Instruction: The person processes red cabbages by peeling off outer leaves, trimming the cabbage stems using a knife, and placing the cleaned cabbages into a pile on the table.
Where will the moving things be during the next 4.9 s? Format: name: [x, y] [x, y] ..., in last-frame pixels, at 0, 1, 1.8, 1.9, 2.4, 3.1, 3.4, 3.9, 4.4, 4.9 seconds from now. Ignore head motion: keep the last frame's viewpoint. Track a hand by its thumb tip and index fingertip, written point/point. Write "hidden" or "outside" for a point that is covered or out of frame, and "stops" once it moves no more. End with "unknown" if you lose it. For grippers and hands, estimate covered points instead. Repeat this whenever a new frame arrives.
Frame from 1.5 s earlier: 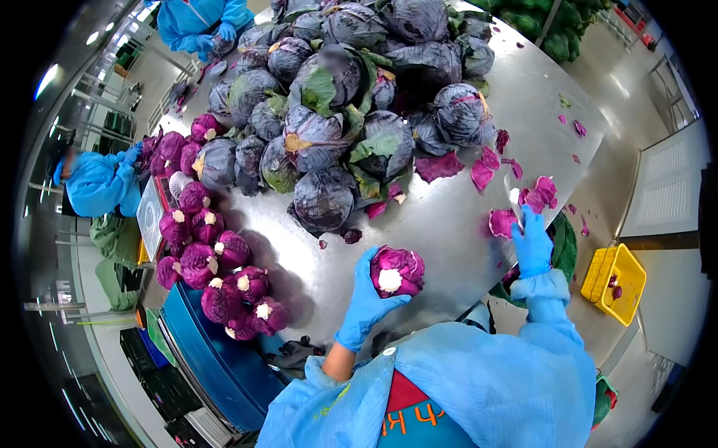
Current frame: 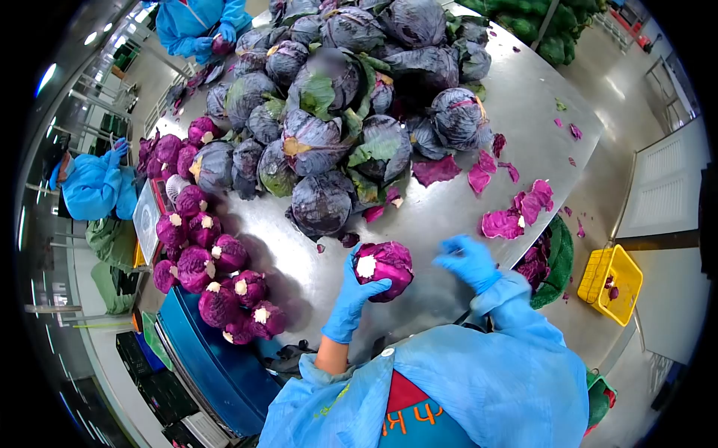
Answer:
peeled red cabbage: [384, 270] [382, 275] [401, 284] [405, 284] [407, 284] [400, 276] [393, 270] [385, 271] [374, 276] [380, 274]
curved knife with wooden handle: hidden [446, 242] [424, 253] [426, 254] [434, 253] [453, 260] [489, 267] [467, 249] [447, 233] [449, 213]
left hand: [391, 283]/[362, 247] [392, 294]/[366, 248] [419, 306]/[380, 265] [421, 306]/[382, 265] [420, 306]/[396, 258] [419, 295]/[407, 255] [417, 287]/[391, 251] [397, 290]/[376, 247] [387, 288]/[360, 250] [397, 287]/[369, 249]
right hand: [437, 263]/[445, 246] [439, 255]/[437, 237] [412, 258]/[416, 265] [414, 258]/[418, 265] [422, 266]/[422, 263] [439, 269]/[437, 268] [469, 275]/[467, 268] [393, 264]/[391, 248] [422, 238]/[424, 226] [390, 266]/[393, 258]

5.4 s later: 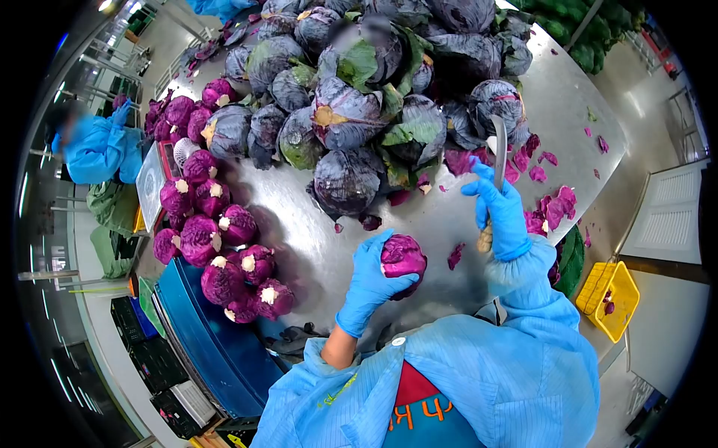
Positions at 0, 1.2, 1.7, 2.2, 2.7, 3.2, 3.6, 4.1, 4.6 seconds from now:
peeled red cabbage: [401, 264] [420, 264] [412, 261] [384, 286] [385, 293] [400, 286] [405, 291] [414, 272] [392, 274]
curved knife with wooden handle: [497, 183] [445, 272] [471, 247] [409, 263] [426, 264] [443, 265] [449, 271] [450, 263] [512, 220]
left hand: [415, 278]/[389, 234] [439, 282]/[422, 236] [424, 281]/[413, 233] [364, 282]/[380, 276] [364, 300]/[376, 282] [395, 307]/[381, 265] [396, 312]/[392, 269] [423, 292]/[383, 248] [388, 277]/[379, 252]
right hand: [475, 184]/[467, 185] [439, 274]/[432, 254] [451, 260]/[448, 252] [398, 298]/[400, 253] [454, 243]/[456, 231] [428, 282]/[426, 261] [456, 271]/[447, 257] [430, 289]/[428, 251] [512, 229]/[511, 206]

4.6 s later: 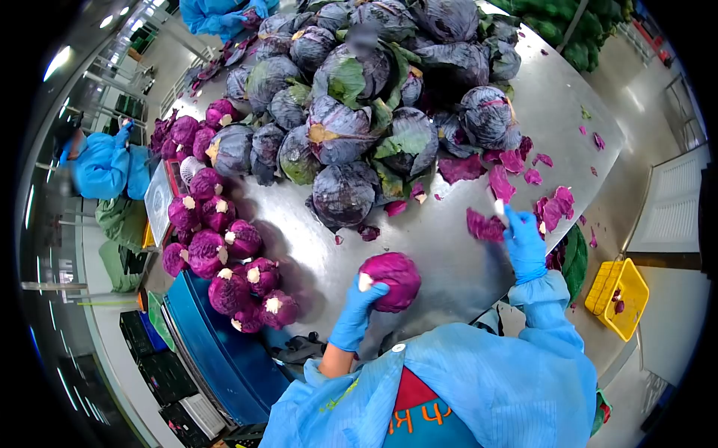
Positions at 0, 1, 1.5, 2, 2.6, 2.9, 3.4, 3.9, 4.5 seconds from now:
peeled red cabbage: [389, 281] [442, 273] [445, 263] [447, 267] [443, 265] [440, 263] [443, 263] [447, 270] [437, 283]
curved knife with wooden handle: [506, 224] [497, 266] [464, 279] [494, 225] [457, 275] [452, 265] [457, 266] [466, 255] hidden
large purple cabbage leaf: [485, 226] [541, 201] stops
white stem slice: hidden hidden hidden hidden hidden [442, 258] [450, 221] stops
left hand: [384, 284]/[377, 261] [456, 292]/[428, 249] [467, 278]/[444, 251] [461, 286]/[438, 241] [460, 285]/[431, 242] [462, 280]/[426, 240] [462, 282]/[425, 239] [467, 288]/[445, 243] [455, 298]/[427, 255]
right hand: [507, 232]/[504, 209] [498, 273]/[500, 266] [465, 289]/[476, 292] [493, 224]/[485, 249] [456, 279]/[460, 285] [452, 267]/[459, 279] [455, 271]/[459, 273] [459, 275]/[451, 252] [504, 242]/[503, 235]

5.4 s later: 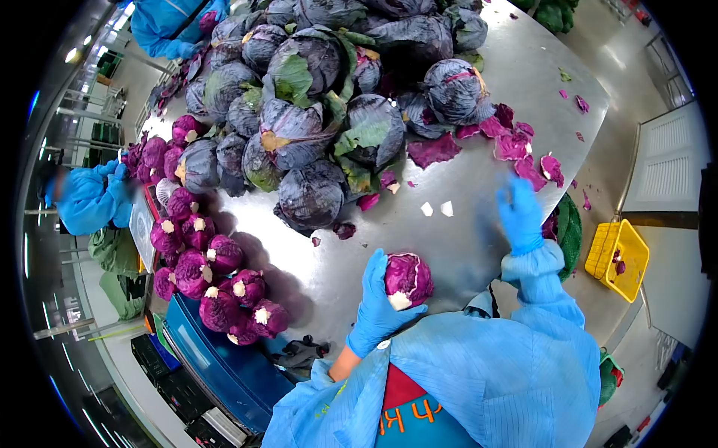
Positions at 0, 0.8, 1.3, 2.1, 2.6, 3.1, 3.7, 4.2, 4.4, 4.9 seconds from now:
peeled red cabbage: [406, 281] [411, 279] [412, 277] [411, 274] [408, 270] [410, 269] [397, 292] stops
curved knife with wooden handle: hidden [435, 268] [436, 270] [434, 273] [496, 270] [437, 268] [464, 231] [417, 262] [417, 259] hidden
curled purple cabbage leaf: hidden hidden hidden hidden hidden hidden [444, 241] [481, 190] stops
left hand: [424, 307]/[386, 258] [419, 307]/[401, 245] [419, 306]/[405, 245] [422, 300]/[399, 241] [421, 290]/[390, 241] [425, 292]/[393, 238] [404, 322]/[384, 267] [402, 320]/[371, 270] [406, 313]/[370, 265] [404, 321]/[381, 267]
right hand: [488, 207]/[495, 178] [433, 287]/[426, 265] [437, 286]/[439, 273] [431, 281]/[428, 266] [491, 275]/[488, 264] [426, 291]/[420, 264] [465, 240]/[466, 233] [398, 280]/[405, 265] [404, 277]/[405, 268] [421, 249]/[420, 210]

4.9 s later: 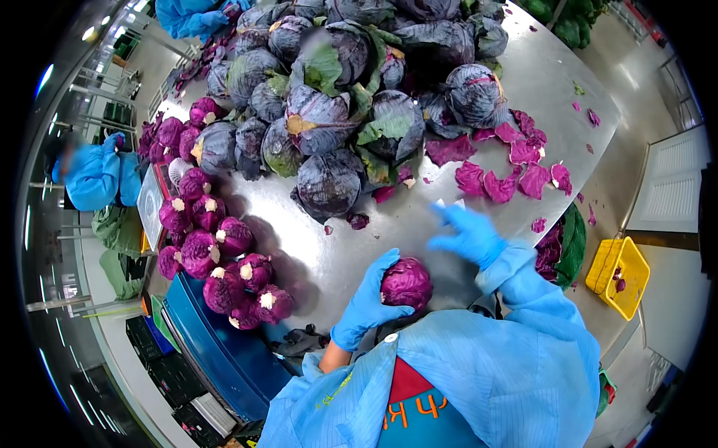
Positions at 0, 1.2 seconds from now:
peeled red cabbage: [404, 286] [393, 273]
left hand: [413, 312]/[393, 257] [383, 289]/[392, 254]
right hand: [434, 242]/[436, 204] [427, 243]/[430, 250]

